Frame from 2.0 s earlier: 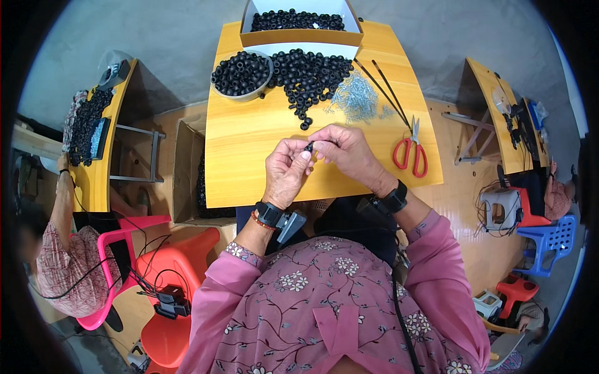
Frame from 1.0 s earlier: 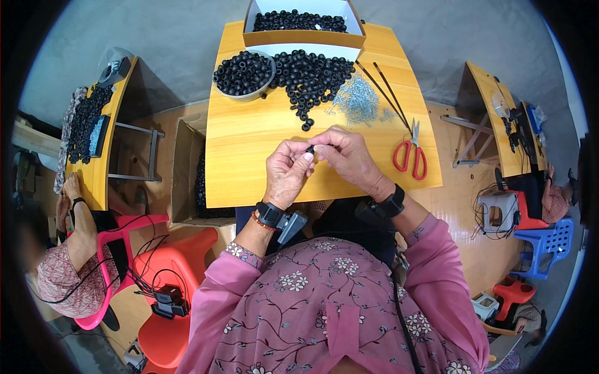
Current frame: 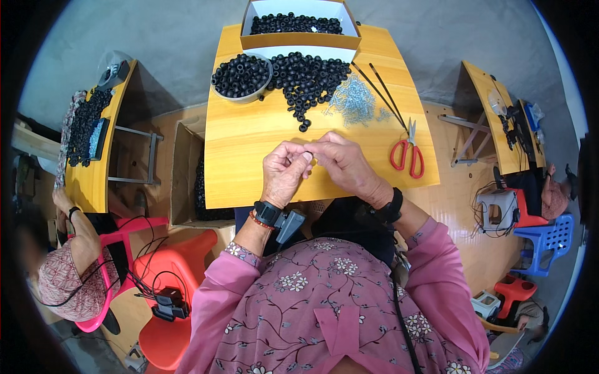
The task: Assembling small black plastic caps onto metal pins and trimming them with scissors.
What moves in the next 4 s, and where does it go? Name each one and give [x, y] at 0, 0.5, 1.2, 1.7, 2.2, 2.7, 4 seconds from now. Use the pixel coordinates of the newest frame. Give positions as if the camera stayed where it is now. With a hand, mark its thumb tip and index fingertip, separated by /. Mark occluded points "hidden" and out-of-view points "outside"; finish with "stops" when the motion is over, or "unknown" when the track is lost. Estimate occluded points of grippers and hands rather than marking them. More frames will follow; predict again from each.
small black plastic cap: [309, 151] [312, 152] [315, 149] [320, 154] [324, 153] [314, 153] [315, 153]
left hand: [308, 155]/[307, 152] [307, 150]/[306, 149] [312, 152]/[316, 158] [318, 157]/[318, 164] [312, 149]/[321, 153] [304, 149]/[310, 149] [307, 148]/[310, 150]
right hand: [318, 156]/[306, 145] [307, 166]/[313, 150] [315, 160]/[318, 147] [319, 167]/[323, 158] [320, 163]/[321, 149] [309, 163]/[307, 139] [312, 162]/[311, 142]

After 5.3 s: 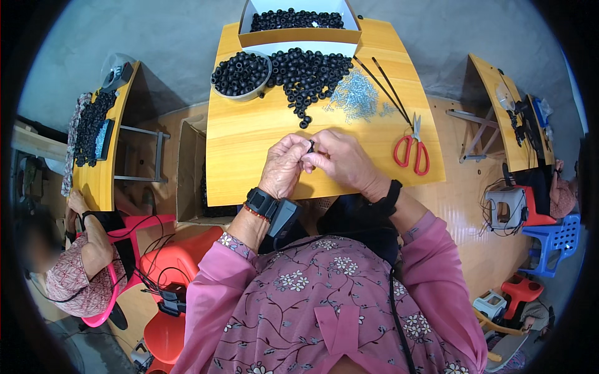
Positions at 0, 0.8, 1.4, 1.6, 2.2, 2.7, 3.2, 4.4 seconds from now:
left hand: [305, 142]/[308, 146] [309, 144]/[313, 154] [305, 140]/[312, 148] [305, 139]/[315, 148] [318, 147]/[323, 151] [289, 156]/[293, 151] [209, 150]/[202, 142] [294, 141]/[292, 136]
right hand: [309, 158]/[320, 148] [317, 159]/[333, 153] [313, 153]/[326, 149] [318, 157]/[329, 149] [315, 167]/[320, 152] [333, 169]/[338, 164] outside/[439, 363] [384, 124]/[383, 123]

